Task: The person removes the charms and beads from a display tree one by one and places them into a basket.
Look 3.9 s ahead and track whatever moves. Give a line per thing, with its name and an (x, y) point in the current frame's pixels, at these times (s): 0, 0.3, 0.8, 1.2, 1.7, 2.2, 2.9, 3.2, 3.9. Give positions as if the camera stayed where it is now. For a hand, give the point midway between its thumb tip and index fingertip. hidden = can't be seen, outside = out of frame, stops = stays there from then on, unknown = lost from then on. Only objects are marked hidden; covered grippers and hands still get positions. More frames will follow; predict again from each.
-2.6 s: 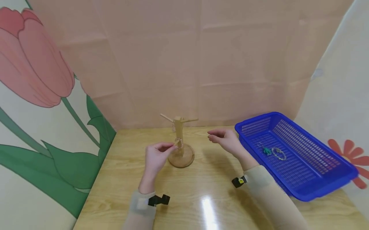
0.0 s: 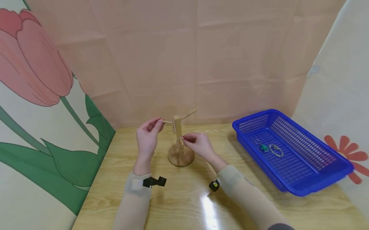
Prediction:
pink bracelet with red charm: (180, 143) (181, 143) (183, 144) (184, 144) (185, 143) (188, 141) (195, 135) (198, 133) (209, 126)
right hand: (189, 140) (190, 140) (193, 140) (194, 140) (195, 139) (197, 137) (203, 131) (208, 126) (219, 119)

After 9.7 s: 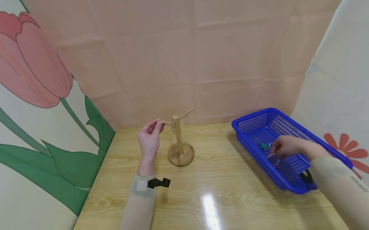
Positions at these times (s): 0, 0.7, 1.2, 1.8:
right hand: (282, 156) (281, 151) (279, 144) (277, 133)

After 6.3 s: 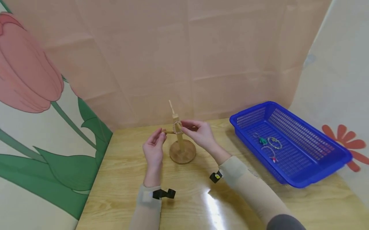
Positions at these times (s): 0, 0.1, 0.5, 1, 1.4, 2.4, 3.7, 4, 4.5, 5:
pale pink bead bracelet: (178, 127) (178, 127) (178, 128) (178, 128) (179, 128) (183, 132) (200, 127) (205, 122) (218, 118) (237, 113)
right hand: (188, 125) (188, 125) (187, 124) (188, 124) (189, 124) (195, 128) (208, 122) (214, 117) (227, 112) (247, 107)

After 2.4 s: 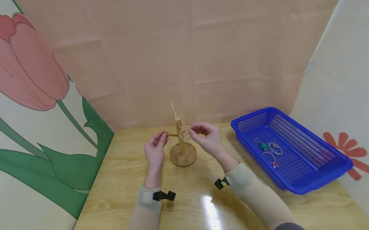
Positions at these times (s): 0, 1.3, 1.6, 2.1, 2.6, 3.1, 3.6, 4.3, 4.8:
pale pink bead bracelet: (184, 134) (201, 130) (207, 125) (219, 121) (238, 117) (260, 116) (263, 117) (267, 118) (268, 122)
right hand: (197, 130) (209, 124) (216, 120) (229, 115) (249, 111) (268, 111) (272, 113) (277, 114) (277, 118)

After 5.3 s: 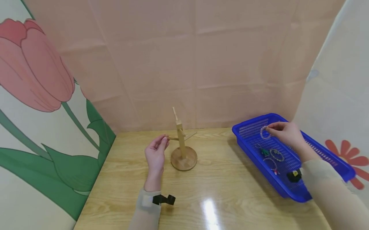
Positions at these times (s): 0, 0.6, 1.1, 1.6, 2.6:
pale pink bead bracelet: (266, 132) (265, 139) (265, 143) stops
right hand: (273, 129) (272, 136) (272, 139) (276, 140) (276, 129)

